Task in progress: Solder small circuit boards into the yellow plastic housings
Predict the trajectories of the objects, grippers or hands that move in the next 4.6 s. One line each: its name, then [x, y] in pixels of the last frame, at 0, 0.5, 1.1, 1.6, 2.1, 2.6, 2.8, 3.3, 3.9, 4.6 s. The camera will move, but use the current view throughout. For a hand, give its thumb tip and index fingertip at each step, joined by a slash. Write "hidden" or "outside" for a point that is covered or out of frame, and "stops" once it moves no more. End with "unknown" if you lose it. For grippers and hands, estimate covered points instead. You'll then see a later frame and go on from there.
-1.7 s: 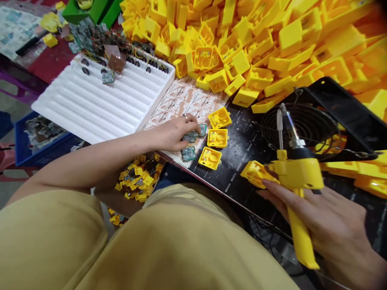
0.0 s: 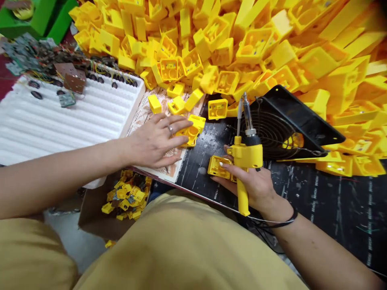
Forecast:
yellow soldering gun: [246, 156] [241, 156] [240, 155] [246, 152] [236, 156] [239, 160] [246, 165] [247, 158] [214, 161] [226, 152]
yellow plastic housing: [189, 137] [191, 156] [198, 158] [195, 167] [197, 170] [197, 170] [197, 170] [197, 170] [197, 170] hidden
yellow plastic housing: hidden hidden [155, 151] [157, 152] [160, 154] [187, 162] [184, 164] [184, 164] [184, 164] hidden
yellow plastic housing: [197, 123] [200, 135] stops
small circuit board: hidden hidden hidden hidden hidden hidden hidden [24, 60] [176, 164] [192, 171]
left hand: [179, 153]/[186, 139] [180, 153]/[199, 148] [201, 165]/[197, 142] [190, 177]/[197, 150] [167, 164]/[163, 140] [196, 177]/[188, 150] [146, 133]/[141, 113] [46, 57]/[43, 64] [181, 152]/[173, 154] [183, 182]/[185, 178]
right hand: [218, 177]/[221, 166] [215, 181]/[219, 170] [215, 184]/[220, 168] [220, 184]/[223, 166] [214, 184]/[218, 169] [218, 182]/[220, 164] [224, 178]/[225, 167] [230, 167]/[226, 159] [189, 180]/[180, 178] [197, 176]/[211, 164]

